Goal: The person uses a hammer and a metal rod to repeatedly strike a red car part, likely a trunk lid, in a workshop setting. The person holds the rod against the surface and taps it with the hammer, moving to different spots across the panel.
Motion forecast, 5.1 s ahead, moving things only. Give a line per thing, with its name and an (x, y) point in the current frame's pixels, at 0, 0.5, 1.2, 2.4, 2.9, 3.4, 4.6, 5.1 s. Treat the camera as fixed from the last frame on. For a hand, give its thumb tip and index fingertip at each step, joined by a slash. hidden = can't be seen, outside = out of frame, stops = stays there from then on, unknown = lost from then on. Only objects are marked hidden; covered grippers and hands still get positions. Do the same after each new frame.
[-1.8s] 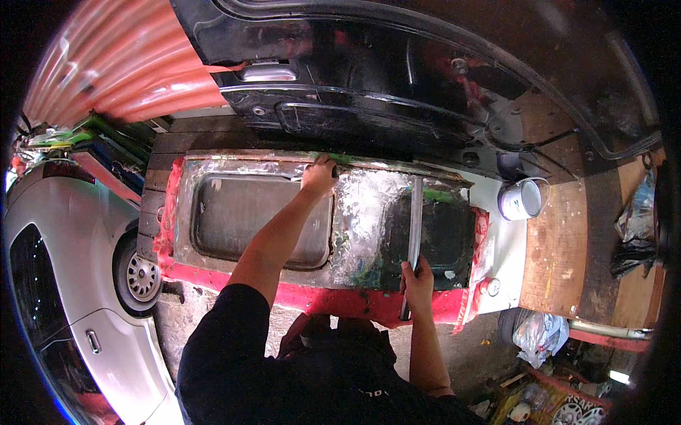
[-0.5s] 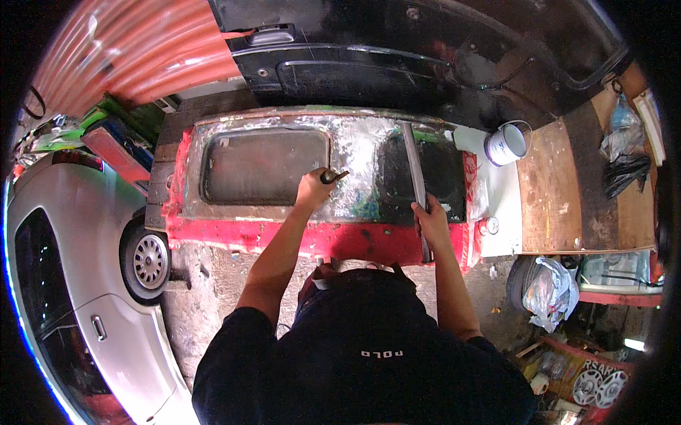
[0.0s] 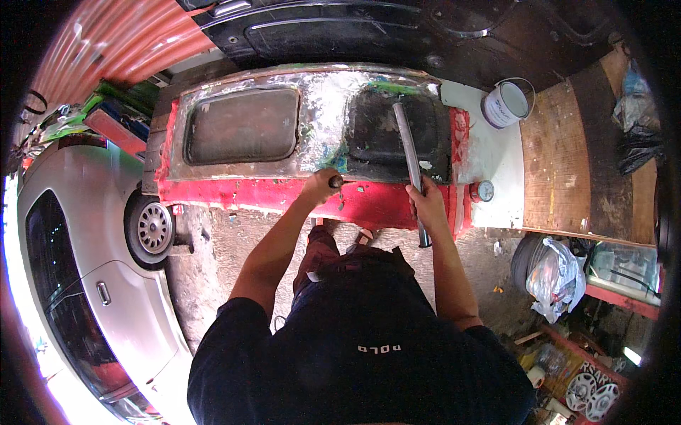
long shiny metal rod: (414, 172) (420, 175) (427, 174) (437, 183) (438, 190) (438, 191) (439, 181) (444, 185)
dark-handled chisel: (336, 182) (335, 186) (329, 155) (357, 159) (368, 160) (375, 154) (362, 159) (369, 156)
left hand: (340, 187)/(338, 180) (339, 185)/(335, 180) (343, 161)/(337, 147) (368, 167)/(362, 152) (378, 172)/(376, 157) (383, 167)/(381, 149) (371, 166)/(369, 152) (378, 166)/(376, 151)
right hand: (408, 186)/(410, 183) (415, 190)/(417, 190) (421, 189)/(422, 185) (429, 196)/(434, 188) (429, 202)/(435, 194) (428, 204)/(434, 196) (438, 197)/(439, 196) (439, 202)/(442, 195)

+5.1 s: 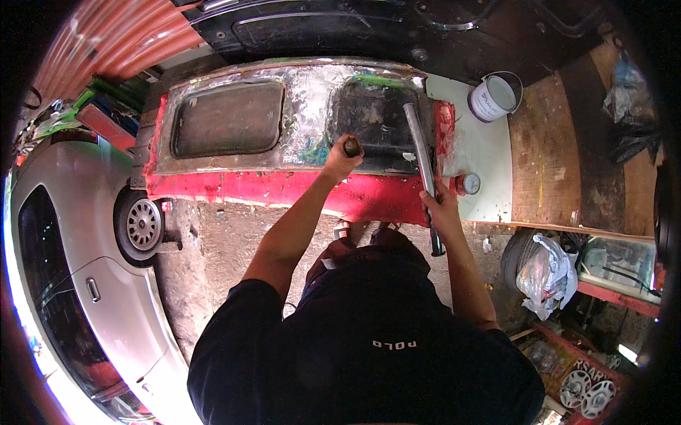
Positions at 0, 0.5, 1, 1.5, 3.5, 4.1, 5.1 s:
long shiny metal rod: (427, 176) (415, 171) (415, 173) (414, 169) (415, 175) (398, 187) (418, 176)
dark-handled chisel: (351, 149) (347, 147) (353, 155) (350, 149) (351, 155) (346, 168) (354, 152)
left hand: (360, 158)/(358, 143) (358, 155)/(355, 144) (360, 163)/(359, 151) (358, 160)/(358, 147) (361, 163)/(360, 155) (354, 172)/(352, 166) (366, 159)/(363, 155)
right hand: (421, 193)/(425, 186) (413, 192)/(415, 182) (413, 194)/(417, 181) (412, 188)/(414, 177) (413, 199)/(424, 172) (404, 210)/(409, 181) (416, 199)/(427, 173)

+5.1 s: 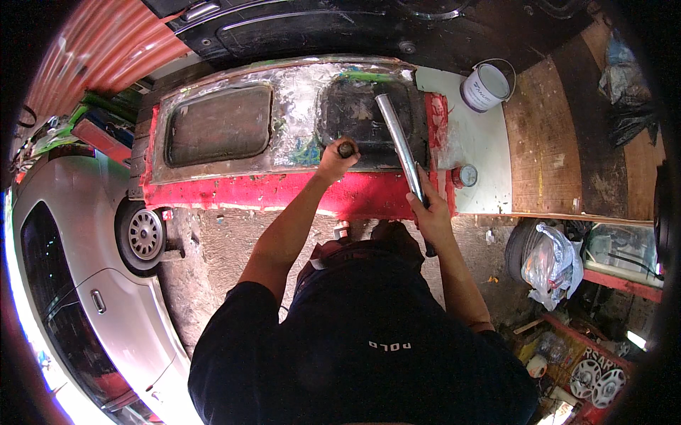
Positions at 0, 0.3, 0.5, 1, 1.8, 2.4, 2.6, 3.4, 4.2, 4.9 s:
long shiny metal rod: (410, 171) (409, 172) (408, 171) (388, 182) (416, 175) (402, 176) (404, 177) (418, 170) stops
dark-handled chisel: (346, 150) (347, 151) (349, 151) (352, 154) (361, 151) (364, 149) (352, 157) (363, 150) (360, 148) (358, 147)
left hand: (358, 156)/(355, 152) (360, 157)/(356, 154) (360, 157)/(357, 153) (367, 162)/(360, 152) (370, 161)/(369, 151) (371, 162)/(373, 153) (358, 165)/(358, 158) (377, 159)/(372, 152) (374, 155)/(369, 150) (373, 155)/(366, 148)
right hand: (409, 195)/(420, 167) (408, 194)/(419, 167) (407, 195)/(418, 166) (398, 201)/(400, 171) (415, 198)/(426, 171) (407, 203)/(414, 173) (409, 202)/(416, 173) (416, 191)/(428, 165) stops

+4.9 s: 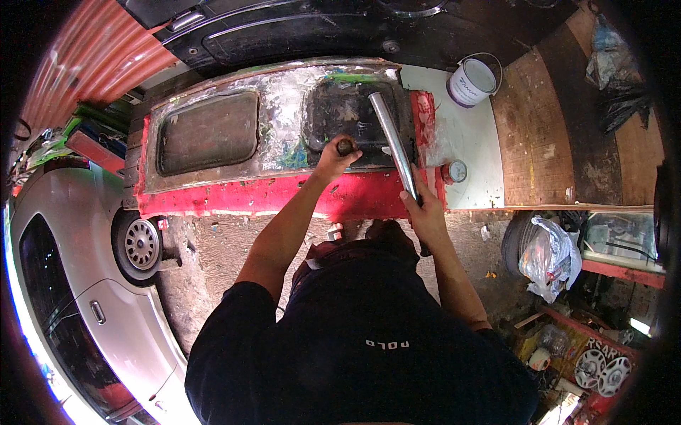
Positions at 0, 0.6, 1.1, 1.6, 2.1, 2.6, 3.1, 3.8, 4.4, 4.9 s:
long shiny metal rod: (404, 170) (397, 166) (389, 177) (394, 172) (400, 167) (400, 167) (388, 168) (402, 158) (401, 151) (398, 158)
left hand: (360, 155)/(353, 149) (361, 159)/(357, 151) (355, 168)/(354, 158) (362, 154)/(354, 150) (364, 157)/(356, 152) (363, 158)/(355, 152) (364, 151)/(357, 141) stops
right hand: (403, 193)/(414, 166) (396, 189)/(407, 160) (395, 201)/(400, 173) unknown

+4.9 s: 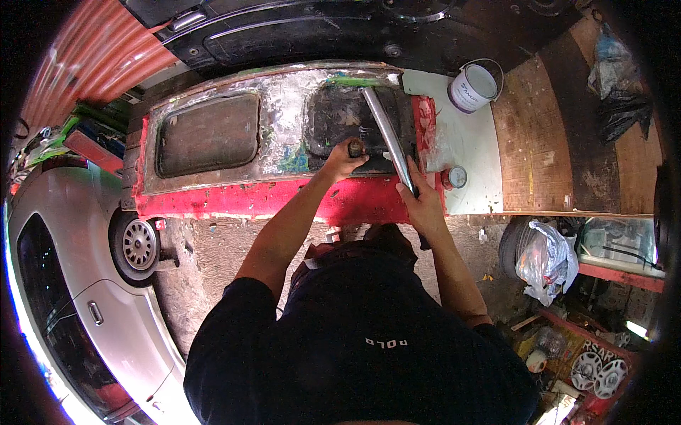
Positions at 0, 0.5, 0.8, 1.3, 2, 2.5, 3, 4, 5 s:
long shiny metal rod: (400, 165) (407, 162) (412, 168) (409, 167) (405, 182) (405, 182) (401, 173) (383, 178) (409, 162)
dark-handled chisel: (355, 149) (354, 151) (353, 148) (355, 152) (344, 152) (341, 153) (350, 157) (354, 153) (344, 150)
right hand: (399, 185)/(410, 157) (403, 184)/(414, 158) (409, 187)/(420, 165) (407, 188)/(418, 164) (404, 208)/(414, 181) (404, 207)/(414, 182) (400, 202)/(412, 172) (389, 198)/(397, 170) (405, 188)/(417, 163)

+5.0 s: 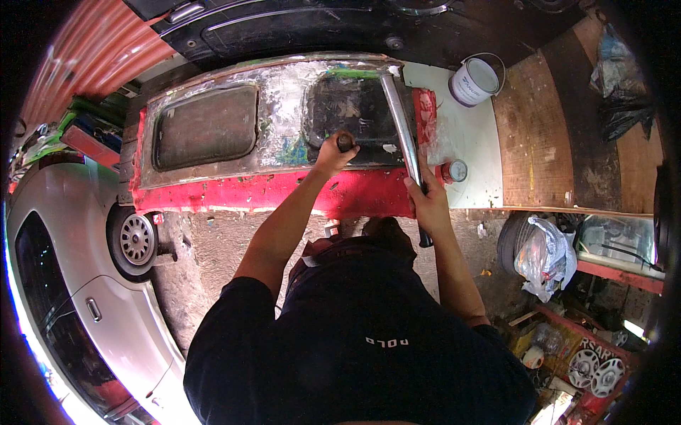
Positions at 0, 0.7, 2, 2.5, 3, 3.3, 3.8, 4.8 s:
long shiny metal rod: (411, 155) (381, 166) (405, 160) (407, 166) (383, 174) (404, 164) (402, 172) (408, 184)
dark-handled chisel: (345, 142) (349, 138) (335, 144) (347, 142) (353, 146) (340, 143) (330, 140) (311, 183)
left hand: (358, 149)/(352, 144) (363, 145)/(357, 136) (350, 149)/(344, 146) (360, 149)/(353, 144) (364, 156)/(359, 145) (353, 149)/(346, 144) (344, 144)/(338, 140) (323, 188)/(314, 173)
right hand: (407, 181)/(419, 156) (390, 192)/(398, 162) (400, 185)/(412, 160) (403, 187)/(414, 163) (390, 197)/(397, 167) (402, 189)/(414, 161) (399, 194)/(410, 167) (405, 205)/(415, 182)

